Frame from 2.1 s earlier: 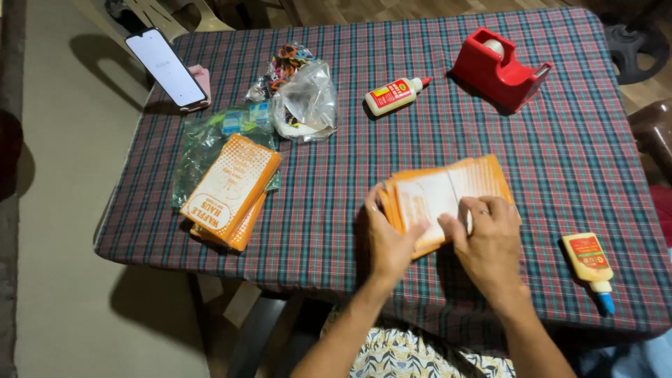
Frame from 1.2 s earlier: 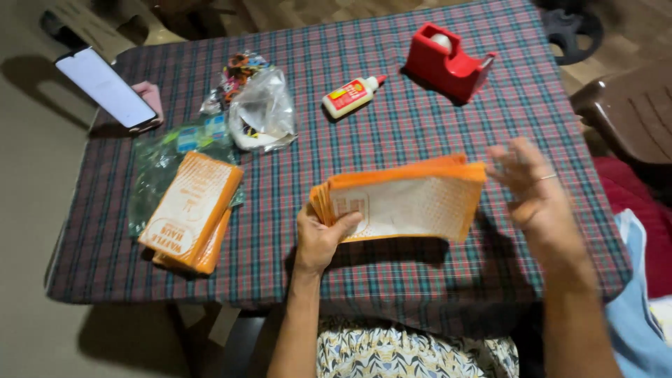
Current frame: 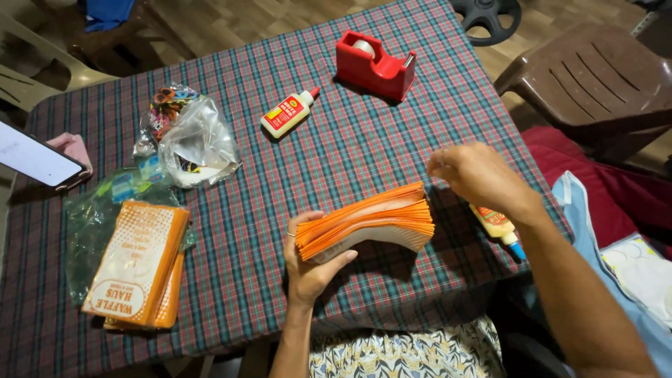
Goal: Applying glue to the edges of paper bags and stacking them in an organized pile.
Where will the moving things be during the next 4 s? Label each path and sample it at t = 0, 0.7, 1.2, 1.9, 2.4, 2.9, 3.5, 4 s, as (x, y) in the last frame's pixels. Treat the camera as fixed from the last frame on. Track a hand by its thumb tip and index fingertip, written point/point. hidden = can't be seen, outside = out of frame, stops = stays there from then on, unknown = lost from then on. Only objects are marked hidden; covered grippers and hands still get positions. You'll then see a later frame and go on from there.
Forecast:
stack of orange and white paper bags: (365, 223) (368, 227) (371, 228) (369, 227) (534, 190) (526, 187) (508, 180) (487, 170)
smaller stack of orange and white paper bags: hidden hidden hidden hidden (361, 209) (392, 259) (435, 230) (435, 230)
left hand: (361, 252)/(324, 214) (353, 249)/(325, 219) (355, 250)/(326, 221) (358, 261)/(324, 219) (341, 221)/(326, 211) (379, 232)/(389, 203) (493, 225)/(526, 191) (449, 197)/(451, 185)
right hand: (432, 172)/(430, 170) (356, 144)/(361, 159) (343, 162)/(332, 135) (412, 247)/(421, 222) (562, 177)/(562, 154) unknown

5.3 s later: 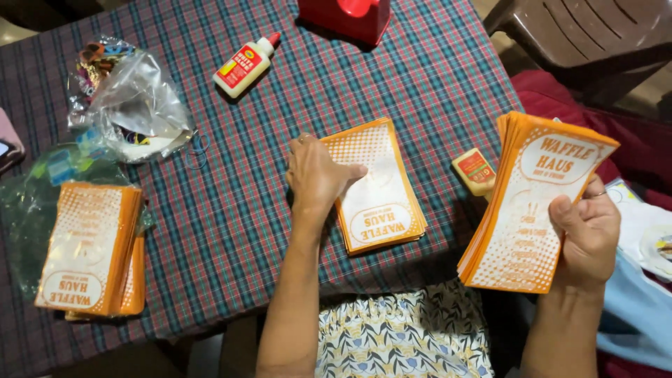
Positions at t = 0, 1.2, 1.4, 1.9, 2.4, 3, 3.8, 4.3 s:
stack of orange and white paper bags: (536, 205) (497, 148) (466, 167) (464, 185) (413, 172) (425, 179) (402, 169) (378, 88)
smaller stack of orange and white paper bags: (372, 187) (442, 154) (444, 170) hidden hidden hidden hidden hidden
yellow glue bottle with blue tip: (477, 173) (477, 173) (477, 173) (477, 173) (477, 173) (477, 173) (477, 173) (485, 161)
left hand: (368, 171)/(311, 143) (430, 180)/(408, 155) (431, 210)/(420, 174) (437, 194)/(387, 136) (424, 183)/(385, 142) (418, 206)/(381, 152) (409, 181)/(364, 145) (338, 165)/(342, 125)
right hand: (559, 200)/(566, 172) (457, 201)/(490, 208) (488, 215)/(453, 178) (456, 205)/(485, 183) (392, 209)/(414, 186) (432, 252)/(536, 128) (416, 210)/(422, 178) (453, 165)/(474, 134)

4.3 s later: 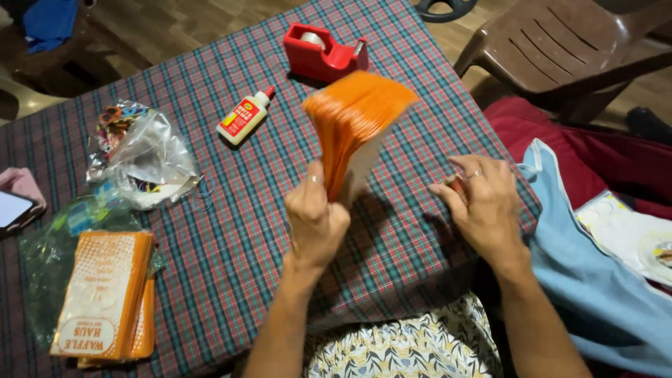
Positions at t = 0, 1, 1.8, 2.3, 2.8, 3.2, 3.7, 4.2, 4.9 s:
stack of orange and white paper bags: (352, 131) (442, 146) (436, 140) stops
yellow glue bottle with blue tip: (458, 187) (519, 200) (524, 204) (527, 201) (517, 205) (492, 230) (478, 207) (463, 187) (528, 184)
Waffle Haus paper bag: hidden hidden hidden (421, 167) (380, 214) (376, 230) (374, 234) (376, 234) (377, 250)
Waffle Haus paper bag: hidden hidden hidden hidden (419, 164) (419, 164) (422, 191) (412, 160) (411, 160)
left hand: (324, 200)/(325, 164) (432, 161)/(445, 144) (433, 183)/(433, 179) (442, 190)/(416, 196) (389, 236)/(378, 239) (384, 244)/(376, 248) (398, 267)/(396, 238) (421, 286)/(409, 230) (396, 267)/(405, 259)
right hand: (431, 192)/(446, 163) (503, 192)/(514, 183) (516, 196)/(526, 188) (520, 192)/(532, 185) (526, 201)/(532, 197) (509, 228)/(510, 216) (483, 202)/(484, 188) (465, 181)/(462, 173) (534, 181)/(526, 178)

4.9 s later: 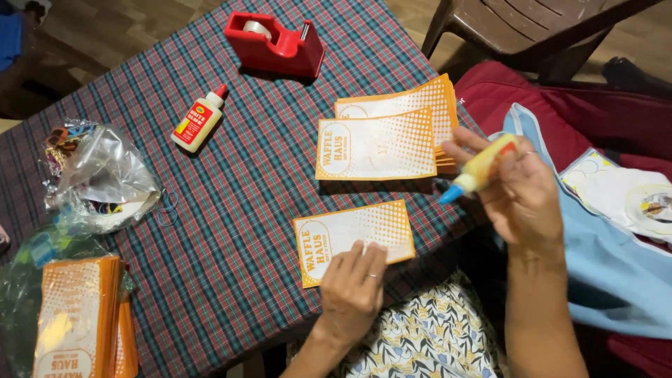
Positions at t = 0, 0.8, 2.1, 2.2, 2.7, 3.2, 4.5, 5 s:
stack of orange and white paper bags: (401, 118) (400, 125) (332, 168) (303, 179) (268, 184) (272, 177) stops
yellow glue bottle with blue tip: (485, 165) (534, 190) (429, 173) (401, 180) (386, 185) (388, 187) (444, 197) (421, 212)
Waffle Haus paper bag: (354, 243) (382, 139) hidden hidden hidden hidden (319, 238) (311, 242)
left hand: (374, 258)/(382, 248) (412, 200)/(414, 120) (363, 201)/(329, 117) (338, 211)/(299, 133) (314, 225)/(254, 140) (291, 220)/(278, 196) (346, 258)/(343, 262) (326, 255)/(329, 260)
right hand: (503, 154)/(496, 151) (555, 181)/(538, 178) (438, 159)/(441, 162) (409, 163)/(410, 160) (391, 171)/(391, 168) (394, 175)/(391, 171) (454, 189)/(459, 181) (430, 209)/(435, 194)

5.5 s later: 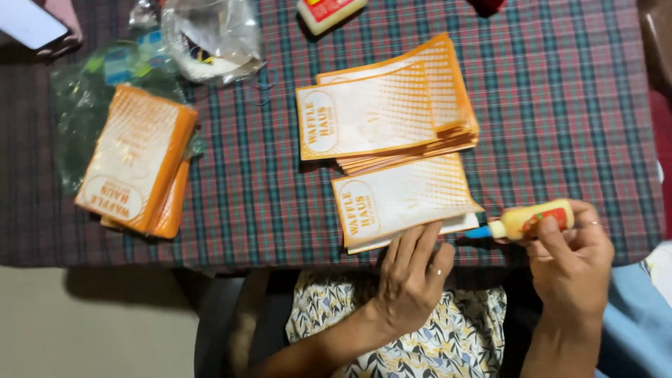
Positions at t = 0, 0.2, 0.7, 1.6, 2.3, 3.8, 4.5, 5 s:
yellow glue bottle with blue tip: (531, 220) (536, 220) (561, 219) (564, 214) (526, 192) (518, 230) (525, 233) (523, 250)
left hand: (442, 244)/(445, 247) (428, 241)/(428, 239) (426, 238)/(423, 238) (439, 230)/(431, 214) (438, 226)/(425, 197) (446, 225)/(426, 201) (444, 247)/(413, 233) (429, 238)/(423, 214)
right hand: (548, 217)/(554, 209) (555, 217)/(563, 207) (571, 223)/(593, 208) (569, 215)/(597, 205) (525, 193)/(555, 174) (513, 235)/(520, 242) (519, 238)/(527, 237) (516, 255)/(532, 245)

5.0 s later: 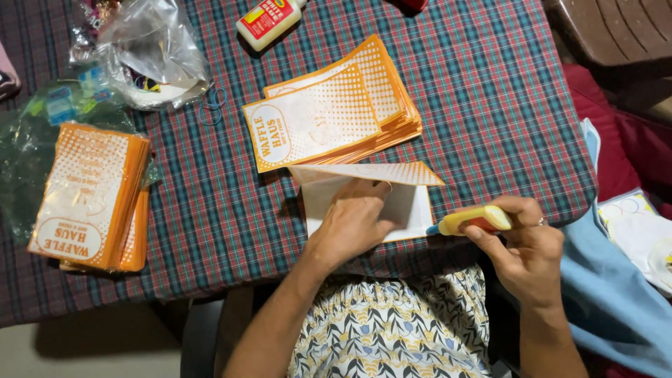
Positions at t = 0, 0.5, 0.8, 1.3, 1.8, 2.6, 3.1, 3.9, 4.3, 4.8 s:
yellow glue bottle with blue tip: (472, 220) (390, 238) (353, 243) (496, 184) (482, 182) stops
Waffle Haus paper bag: (365, 200) (369, 195) (371, 196) (375, 206) (371, 205) (369, 211) (371, 206) (369, 243) (542, 134) (531, 158)
Waffle Haus paper bag: (311, 118) (311, 118) (311, 118) (311, 118) (311, 118) (311, 118) (311, 118) (311, 118) (307, 117) (363, 180)
left hand: (393, 226)/(385, 205) (372, 201)/(389, 196) (377, 202)/(366, 212) (401, 282)/(399, 277) (351, 251)/(352, 241) (418, 238)/(412, 222) (372, 232)/(322, 181) (337, 172)/(322, 141) (347, 138)/(344, 129) (406, 203)/(393, 197)
right hand: (471, 227)/(483, 215) (388, 250)/(402, 227) (353, 249)/(364, 232) (498, 174)/(513, 153) (435, 242)/(426, 227) (429, 241)/(416, 171) (420, 239)/(410, 167) (429, 253)/(407, 238) (579, 159)/(585, 165) (544, 179)/(569, 167)

